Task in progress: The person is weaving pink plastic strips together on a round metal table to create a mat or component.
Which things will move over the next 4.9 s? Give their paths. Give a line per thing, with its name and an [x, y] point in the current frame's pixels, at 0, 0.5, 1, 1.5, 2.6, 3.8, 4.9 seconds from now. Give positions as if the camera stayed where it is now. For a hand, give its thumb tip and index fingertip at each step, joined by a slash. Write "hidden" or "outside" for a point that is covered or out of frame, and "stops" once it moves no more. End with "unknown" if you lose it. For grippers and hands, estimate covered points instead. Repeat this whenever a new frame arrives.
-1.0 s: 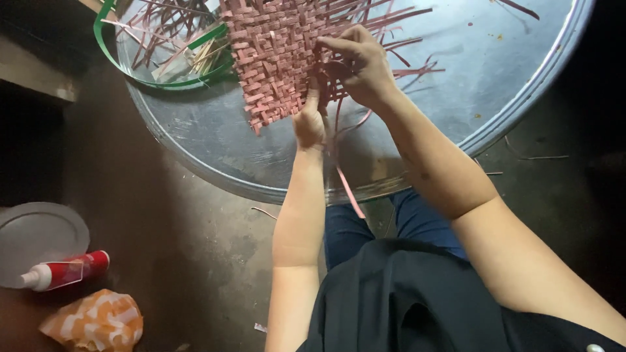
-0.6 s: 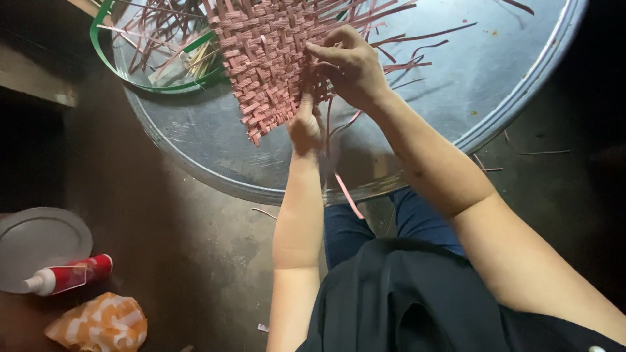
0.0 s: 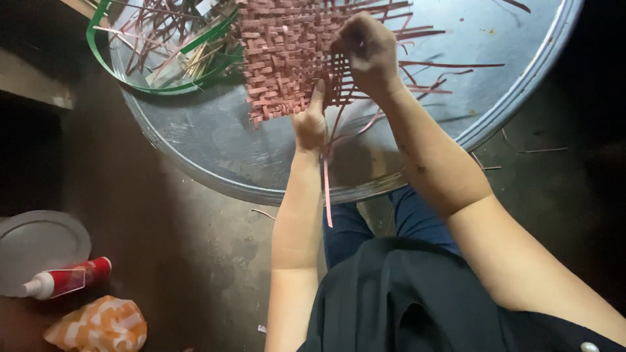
pink woven mat: [293, 55] [326, 55] [293, 51] [275, 54] [276, 53] [301, 56] [272, 54]
left hand: [323, 92]/[315, 78] [344, 98]/[341, 82] [325, 91]/[322, 78] [302, 80]/[314, 69] [298, 85]/[307, 75] [315, 83]/[336, 67] [293, 81]/[300, 75]
right hand: [349, 39]/[344, 40] outside/[404, 6] [364, 8]/[371, 3] [318, 65]/[319, 57] [317, 66]/[320, 56] [351, 19]/[346, 25] [318, 60]/[326, 69]

